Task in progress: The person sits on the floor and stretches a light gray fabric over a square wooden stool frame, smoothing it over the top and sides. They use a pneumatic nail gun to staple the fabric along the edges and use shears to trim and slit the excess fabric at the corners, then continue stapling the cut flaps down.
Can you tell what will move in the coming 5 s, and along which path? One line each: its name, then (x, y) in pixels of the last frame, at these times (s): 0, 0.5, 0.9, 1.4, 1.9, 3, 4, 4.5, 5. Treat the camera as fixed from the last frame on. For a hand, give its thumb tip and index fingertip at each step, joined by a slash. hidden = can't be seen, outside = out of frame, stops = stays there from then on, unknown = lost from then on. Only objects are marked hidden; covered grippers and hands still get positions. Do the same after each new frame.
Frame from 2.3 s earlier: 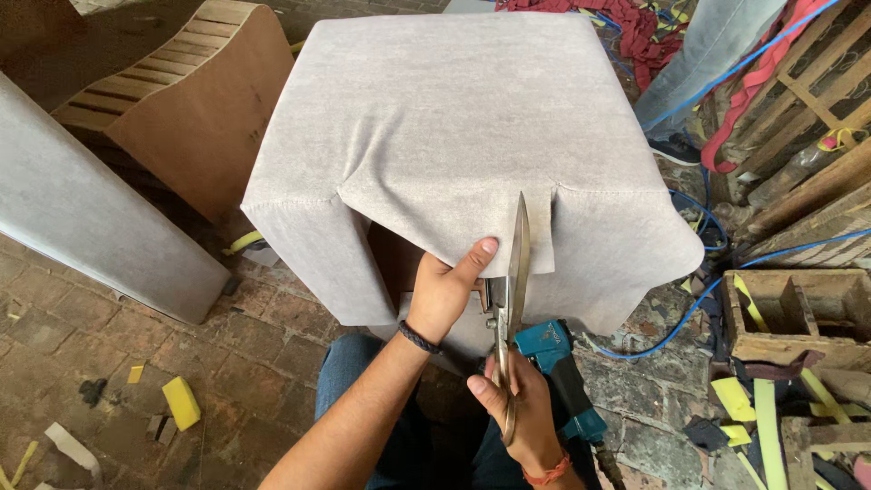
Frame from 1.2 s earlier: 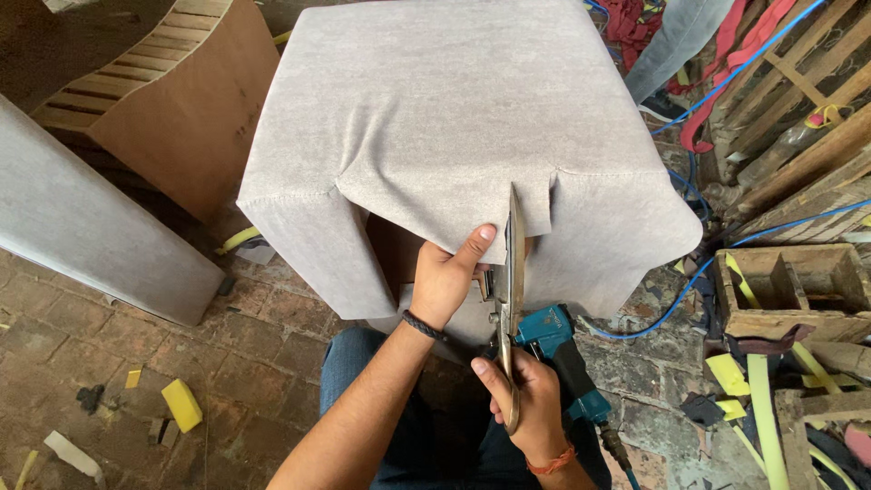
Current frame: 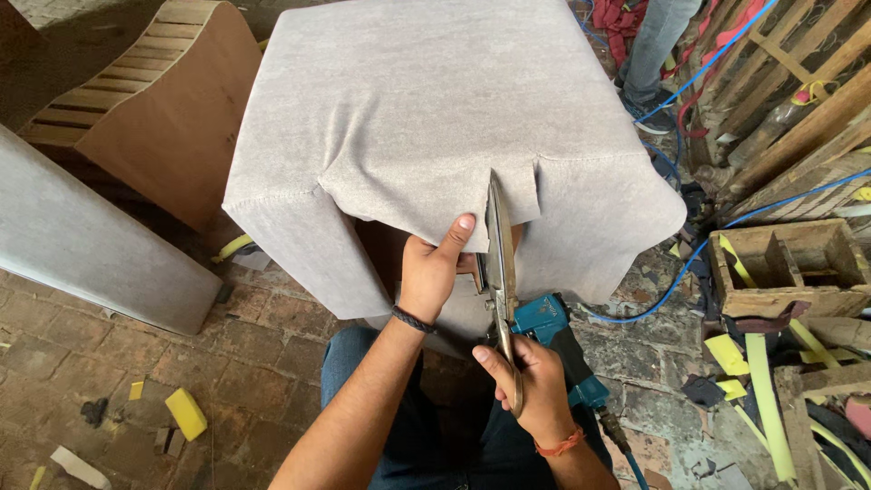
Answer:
large brass-handled shears: (501, 294) (564, 320) (685, 247) (695, 231) (698, 194) (670, 194) (503, 59) stops
light gray fabric cover: (441, 136) (435, 135) (431, 133) (424, 135) (424, 132) (422, 142) stops
small gray fabric scrap: hidden hidden hidden hidden hidden (526, 239) (545, 194) (544, 187) (536, 192)
left hand: (464, 222)/(472, 235) (494, 286)/(495, 296) (537, 201)/(512, 166) (500, 197)/(506, 181) (484, 226)/(510, 205) (503, 249)/(533, 244) (546, 211)/(539, 193) (552, 203)/(532, 183) (533, 186)/(532, 191)
right hand: (479, 349)/(492, 368) (555, 379)/(564, 386) (711, 314)/(736, 310) (742, 295)/(762, 287) (766, 263)/(777, 245) (750, 240)/(760, 216) (560, 172)/(555, 156) (561, 179)/(553, 157) (591, 188)/(591, 176)

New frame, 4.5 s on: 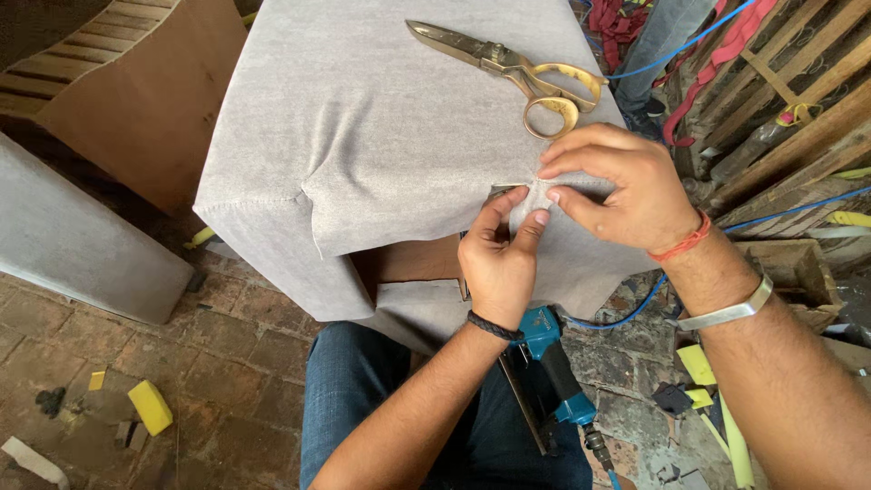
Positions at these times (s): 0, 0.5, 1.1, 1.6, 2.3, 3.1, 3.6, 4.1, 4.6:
blue pneumatic staple gun: (546, 363) (546, 363) (539, 362) (539, 372) (554, 348) (545, 289) (540, 287) (544, 291) (580, 354)
left hand: (543, 215)/(524, 193) (523, 194)/(523, 199) (537, 202)/(534, 206) (540, 191)/(542, 198) (597, 197)/(609, 206) (599, 203)/(622, 214) (586, 205)/(607, 214) (583, 211)/(602, 219) (597, 210)/(602, 203)
right hand: (554, 193)/(548, 171) (583, 204)/(585, 192) (540, 363)/(567, 340) (542, 390)/(560, 367) (560, 427)/(593, 321) (554, 361)/(590, 252) (550, 358)/(586, 250) (542, 355)/(591, 269) (590, 398)/(616, 353)

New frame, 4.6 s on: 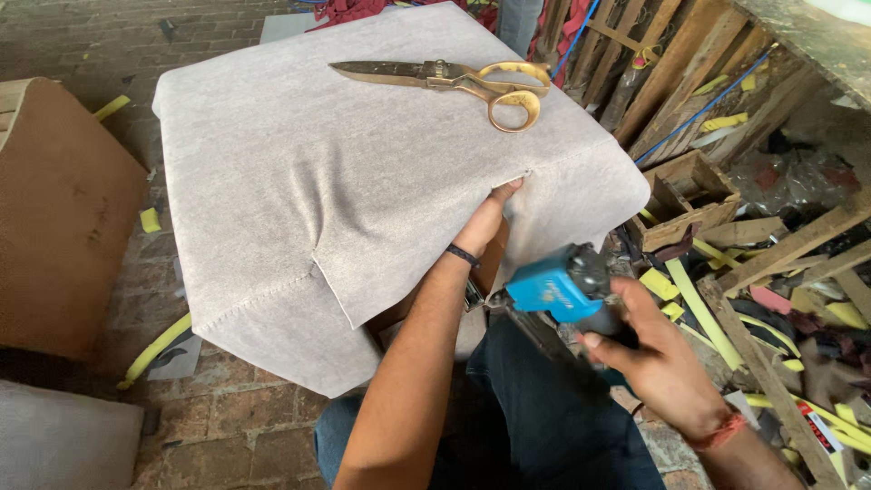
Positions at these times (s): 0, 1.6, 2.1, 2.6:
left hand: (518, 180)/(518, 173) (375, 326)/(395, 329) (358, 288)/(410, 309) (350, 346)/(389, 353)

